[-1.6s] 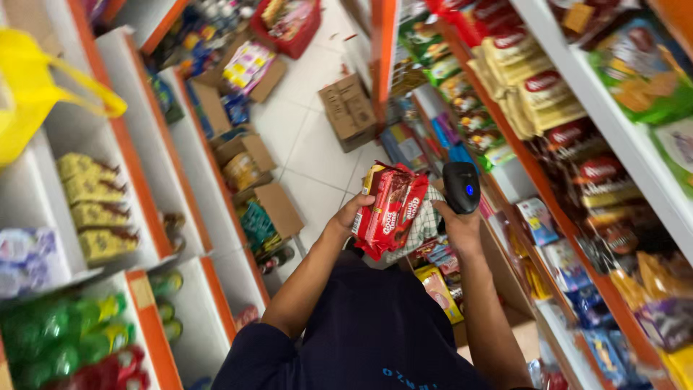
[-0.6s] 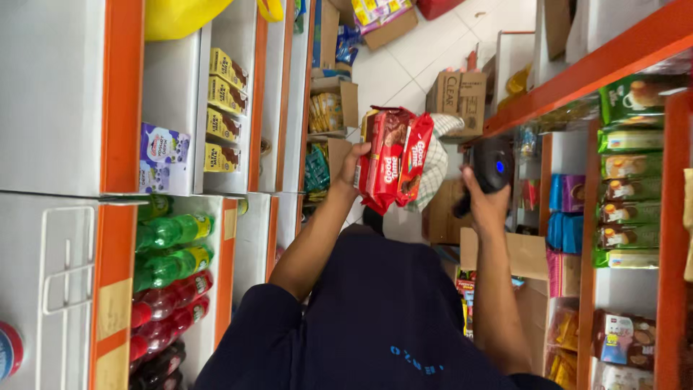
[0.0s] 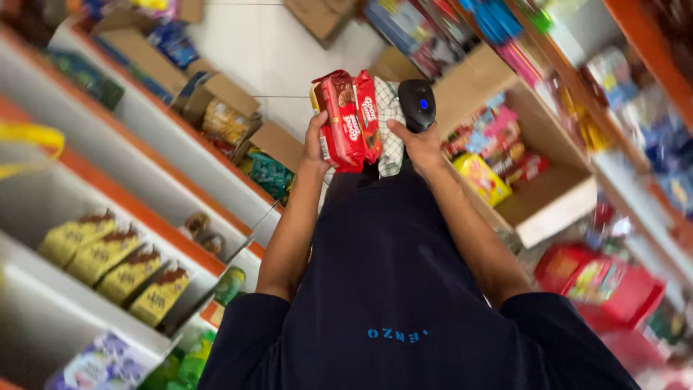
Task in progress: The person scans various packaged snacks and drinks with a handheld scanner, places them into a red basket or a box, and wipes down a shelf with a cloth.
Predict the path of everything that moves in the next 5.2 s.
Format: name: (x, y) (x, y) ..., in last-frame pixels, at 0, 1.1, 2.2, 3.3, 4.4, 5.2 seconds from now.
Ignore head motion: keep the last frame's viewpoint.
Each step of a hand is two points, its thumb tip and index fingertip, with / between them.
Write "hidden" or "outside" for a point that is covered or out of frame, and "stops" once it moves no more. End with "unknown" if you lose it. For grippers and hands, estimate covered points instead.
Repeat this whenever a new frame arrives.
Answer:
bunch of red cookie packets: (346, 120) (476, 166) hidden hidden hidden hidden
black handheld barcode scanner: (417, 105) (535, 167) (511, 131) (168, 24) outside hidden
green and white checked cloth: (390, 126) (504, 178) (482, 158) (229, 76) outside hidden
left hand: (324, 111)/(343, 108) (486, 161)/(464, 139) (487, 166)/(480, 144) (198, 25)/(197, 19) outside unknown
right hand: (391, 125)/(403, 108) (513, 172)/(516, 166) (492, 145)/(497, 127) outside/(180, 5) outside unknown

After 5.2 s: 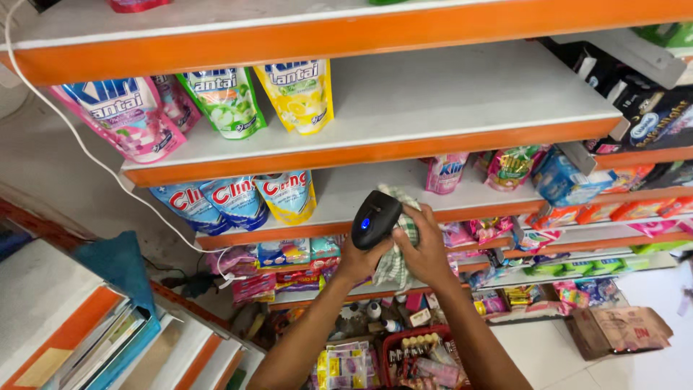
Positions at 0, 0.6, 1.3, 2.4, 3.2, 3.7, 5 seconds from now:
black handheld barcode scanner: (375, 220) (344, 177) (342, 175) (307, 180) (365, 165) (367, 165) (454, 157)
green and white checked cloth: (400, 238) (402, 156) (420, 148) (342, 147) (406, 129) (454, 117) (556, 119)
left hand: (392, 240)/(385, 220) (347, 191)/(337, 152) (340, 189)/(334, 146) (308, 192)/(299, 155) (363, 180)/(357, 143) (365, 181)/(358, 145) (442, 173)/(445, 131)
right hand: (397, 226)/(400, 208) (359, 119)/(359, 118) (366, 117)/(362, 104) (340, 156)/(337, 133) (380, 123)/(377, 106) (434, 92)/(430, 77) (528, 87)/(530, 73)

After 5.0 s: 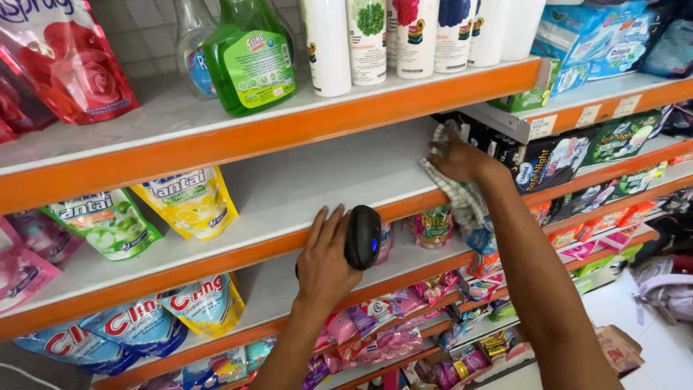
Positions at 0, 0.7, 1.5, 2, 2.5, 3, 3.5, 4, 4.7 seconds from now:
black handheld barcode scanner: (363, 237) (354, 240) (351, 240) (286, 273) (208, 307) (92, 330) (89, 334) (49, 350) (59, 357)
green and white checked cloth: (455, 180) (456, 185) (411, 178) (384, 190) (275, 237) (157, 271) (154, 279) (40, 280) (93, 289)
left hand: (356, 254)/(347, 214) (357, 250)/(346, 217) (359, 246)/(348, 218) (295, 269)/(277, 239) (217, 313)/(184, 271) (114, 325)/(48, 308) (103, 332)/(45, 311) (70, 347)/(29, 329) (91, 350)/(81, 341)
right hand: (422, 156)/(423, 143) (447, 162)/(451, 154) (402, 221)/(403, 196) (365, 231)/(374, 201) (276, 253)/(273, 232) (169, 290)/(147, 271) (153, 291)/(151, 263) (77, 315)/(34, 295) (129, 319)/(94, 308)

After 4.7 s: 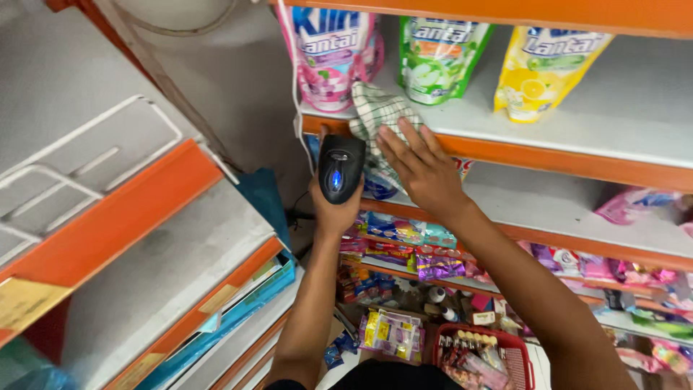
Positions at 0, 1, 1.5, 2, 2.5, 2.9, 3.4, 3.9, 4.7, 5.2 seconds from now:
black handheld barcode scanner: (340, 168) (522, 187) (519, 218) (466, 251) (459, 244) (460, 243) (461, 240) (487, 243) (575, 255) (574, 254)
green and white checked cloth: (382, 121) outside (613, 183) (565, 248) (509, 190) (500, 209) (512, 216) (579, 254) (665, 260) (594, 241)
left hand: (364, 175)/(355, 163) (532, 185)/(535, 155) (528, 210)/(531, 175) (467, 258)/(470, 220) (461, 254)/(460, 220) (464, 251)/(462, 220) (465, 247)/(463, 216) (491, 251)/(486, 220) (576, 264)/(580, 229) (575, 262)/(580, 230)
right hand: (398, 164)/(379, 141) outside (663, 211)/(660, 196) (600, 254)/(600, 240) (493, 187)/(502, 165) (486, 211)/(486, 190) (491, 207)/(508, 187) (568, 258)/(588, 234) (635, 267)/(655, 249) (570, 260)/(581, 235)

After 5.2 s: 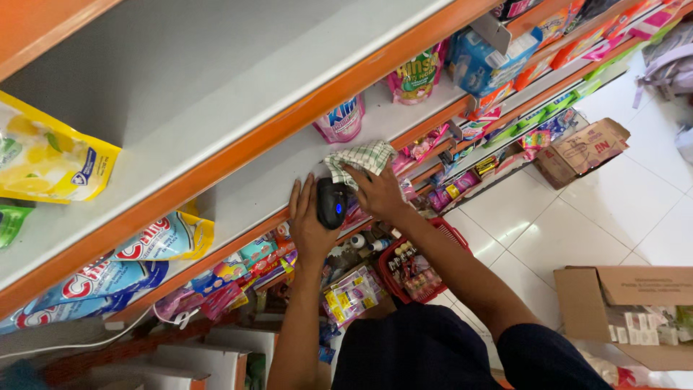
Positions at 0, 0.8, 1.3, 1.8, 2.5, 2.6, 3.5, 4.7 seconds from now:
black handheld barcode scanner: (331, 203) (287, 254) (224, 287) (185, 314) (252, 304) (282, 298) (316, 254) (259, 212)
green and white checked cloth: (361, 160) (336, 186) (255, 238) (248, 246) (267, 291) (294, 294) (363, 257) (364, 90)
left hand: (340, 206)/(318, 181) (303, 262)/(267, 234) (239, 291)/(193, 277) (201, 316)/(169, 302) (268, 309)/(258, 298) (294, 307)/(278, 296) (318, 270)/(292, 235) (275, 199)/(229, 143)
right hand: (360, 188)/(346, 165) (331, 205)/(312, 186) (249, 254)/(224, 249) (246, 270)/(233, 267) (275, 263)/(276, 250) (296, 266)/(301, 253) (358, 252)/(371, 225) (362, 127)/(369, 76)

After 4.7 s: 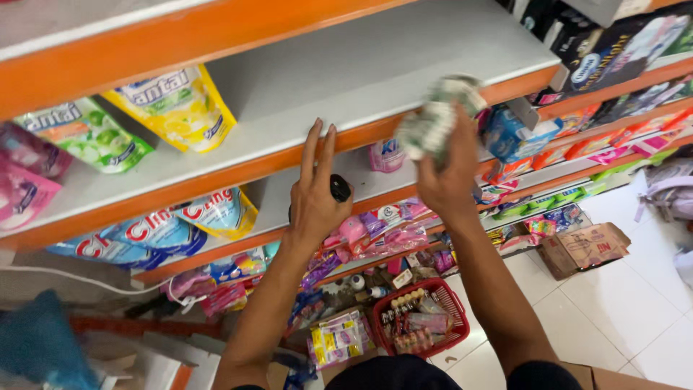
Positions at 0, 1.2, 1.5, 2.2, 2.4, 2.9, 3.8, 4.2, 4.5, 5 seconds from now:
black handheld barcode scanner: (334, 191) (351, 124) (372, 111) (357, 121) (314, 139) (173, 182) (52, 192) (39, 197) outside outside
green and white checked cloth: (439, 119) outside outside outside outside (259, 43) outside (117, 60) (18, 76) outside
left hand: (345, 186)/(335, 131) (358, 116)/(326, 11) (380, 105)/(350, 5) (364, 116)/(336, 17) (323, 129)/(273, 36) (184, 171)/(73, 96) (72, 183)/outside (60, 182)/outside (9, 206)/outside outside
right hand: (428, 146)/(447, 109) outside (489, 21)/outside outside outside (243, 94)/(216, 37) outside (49, 52)/outside outside outside

